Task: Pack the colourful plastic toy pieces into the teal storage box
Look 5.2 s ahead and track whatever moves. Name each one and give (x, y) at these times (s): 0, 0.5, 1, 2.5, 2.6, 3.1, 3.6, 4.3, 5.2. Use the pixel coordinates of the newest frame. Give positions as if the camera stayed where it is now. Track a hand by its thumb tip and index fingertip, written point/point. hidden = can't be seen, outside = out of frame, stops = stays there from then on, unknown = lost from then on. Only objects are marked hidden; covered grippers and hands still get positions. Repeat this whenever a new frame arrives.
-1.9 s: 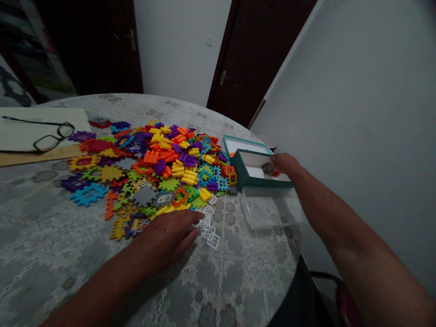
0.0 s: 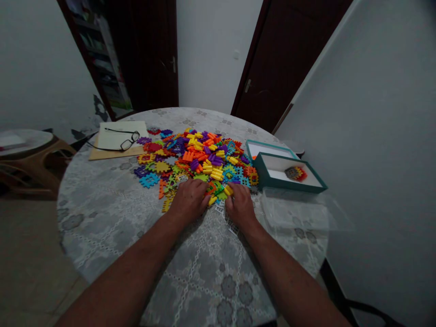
bunch of yellow tube blocks: (228, 190) (228, 191) (228, 190) (223, 192) (224, 193) (222, 197) (244, 189) (232, 194) (235, 194)
left hand: (209, 196)/(209, 191) (210, 197)/(213, 191) (212, 199)/(214, 188) (213, 189)/(215, 188) (215, 192)/(218, 189) (218, 195)/(221, 191) (215, 201)/(219, 192) (216, 200)/(221, 193) (205, 192)/(209, 181)
right hand: (231, 197)/(226, 184) (233, 197)/(227, 188) (233, 194)/(227, 188) (235, 190)/(231, 188) (233, 191)/(230, 189) (222, 202)/(220, 192) (244, 191)/(248, 175) (233, 195)/(230, 188) unknown

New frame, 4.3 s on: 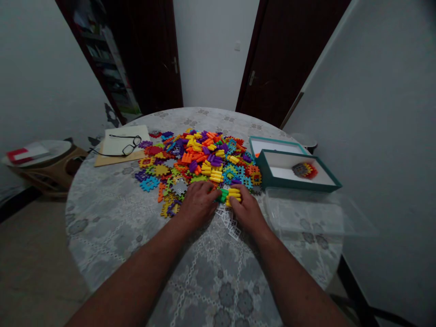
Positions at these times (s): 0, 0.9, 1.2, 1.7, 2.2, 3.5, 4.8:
bunch of yellow tube blocks: (233, 195) (234, 196) (235, 196) (234, 196) (238, 194) (233, 197) (265, 137)
green tube block: (223, 195) (227, 193) (228, 192) (228, 193) (231, 190) (226, 192) (265, 134)
left hand: (216, 202)/(221, 195) (202, 195)/(206, 183) (197, 210)/(205, 195) (206, 205)/(211, 194) (201, 190)/(210, 184) (216, 192)/(216, 193) (210, 199)/(213, 198)

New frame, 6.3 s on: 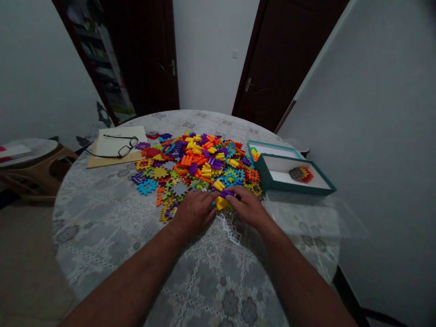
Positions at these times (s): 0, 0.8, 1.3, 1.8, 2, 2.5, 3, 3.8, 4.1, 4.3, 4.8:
bunch of yellow and purple tube blocks: (223, 200) (220, 191) (213, 196) (210, 185) (212, 186) (219, 195) (213, 197) (237, 187) (237, 196) (237, 198) (232, 199)
purple tube block: (228, 193) (222, 194) (216, 198) (200, 185) (201, 187) (215, 198) (215, 201) (219, 216) (219, 216) (222, 214) (217, 195)
left hand: (215, 209)/(220, 197) (214, 204)/(216, 186) (215, 199)/(213, 194) (202, 182)/(198, 177) (205, 185)/(203, 180) (215, 200)/(219, 191) (215, 198)/(216, 186) (216, 209)/(221, 200) (223, 220)/(226, 216) (223, 215)/(221, 215) (217, 201)/(220, 200)
right hand: (226, 197)/(221, 195) (217, 199)/(216, 192) (214, 206)/(211, 187) (221, 194)/(216, 182) (222, 193)/(217, 185) (223, 193)/(219, 194) (213, 208)/(210, 186) (232, 188)/(233, 185) (232, 200)/(232, 192) (232, 200)/(232, 196) (226, 204)/(226, 193)

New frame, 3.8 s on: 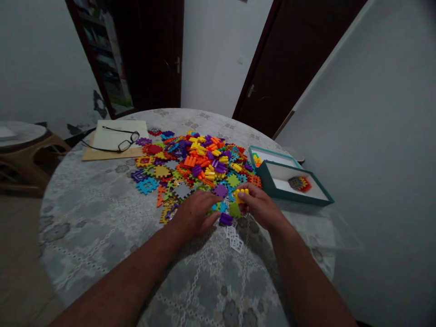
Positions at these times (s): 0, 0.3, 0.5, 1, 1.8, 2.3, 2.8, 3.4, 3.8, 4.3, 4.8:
bunch of yellow and purple tube blocks: (242, 193) (241, 202) (241, 203) (237, 205) (272, 149) (271, 155) (270, 161) stops
purple tube block: (225, 220) (225, 220) (230, 220) (229, 201) (269, 150) hidden hidden hidden hidden hidden hidden
stack of blue and green gear pieces: hidden hidden hidden hidden (212, 209) (212, 209) (212, 209) (212, 209) (224, 207) (228, 203) (230, 203)
left hand: (220, 214)/(225, 205) (225, 225)/(228, 221) (224, 220)/(222, 220) (221, 206)/(223, 205) (207, 194)/(208, 197) (195, 187)/(197, 187) (182, 178)/(183, 172) (194, 232)/(187, 200) (214, 209)/(213, 195) (215, 202)/(217, 196) (212, 200)/(213, 203)
right hand: (237, 194)/(237, 190) (236, 206)/(235, 197) (236, 206)/(235, 201) (232, 209)/(231, 198) (265, 154)/(269, 150) (270, 149)/(272, 145) (220, 236)/(217, 215) (218, 219)/(216, 205) (223, 213)/(221, 203) (230, 207)/(225, 206) (234, 205)/(227, 204)

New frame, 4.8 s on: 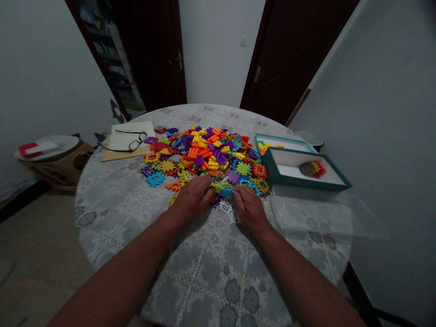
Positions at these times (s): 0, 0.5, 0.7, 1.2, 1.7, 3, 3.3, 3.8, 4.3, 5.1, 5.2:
stack of blue and green gear pieces: (224, 190) (222, 196) (223, 204) (229, 212) (227, 216) (225, 213) (226, 212) (228, 211) stops
lime green gear piece: hidden hidden hidden (240, 201) (239, 203) (239, 202) (241, 194) (231, 206) hidden hidden hidden
left hand: (212, 189)/(214, 191) (215, 197)/(218, 200) (217, 209)/(226, 204) (223, 215)/(227, 213) (221, 218)/(225, 213) (219, 218)/(224, 215) (220, 216)/(224, 214) (221, 217)/(228, 207) (219, 216)/(228, 208) (227, 220)/(228, 212) (225, 219)/(228, 212)
right hand: (234, 193)/(229, 193) (232, 199)/(227, 197) (229, 203)/(224, 199) (246, 191)/(245, 181) (246, 191)/(242, 180) (242, 209)/(235, 199) (244, 195)/(239, 193) (234, 204)/(229, 201) (236, 207)/(224, 202) (251, 196)/(249, 194) (250, 196)/(249, 191)

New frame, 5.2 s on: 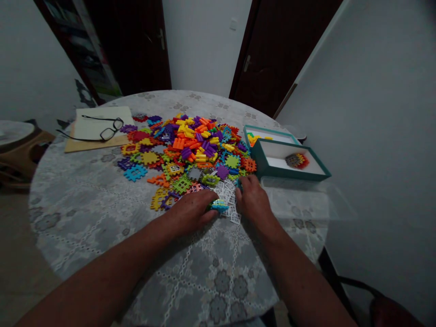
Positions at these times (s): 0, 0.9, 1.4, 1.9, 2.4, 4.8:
stack of blue and green gear pieces: (219, 205) (218, 206) (218, 206) (216, 200) (216, 205) (287, 157)
left hand: (214, 212)/(217, 205) (212, 212)/(218, 204) (212, 211)/(216, 206) (209, 210)/(217, 186) (210, 210)/(219, 200) (210, 210)/(218, 204)
right hand: (238, 188)/(238, 183) (236, 191)/(238, 183) (242, 188)/(238, 182) (226, 198)/(220, 196) (225, 202)/(219, 201) (287, 153)/(296, 155)

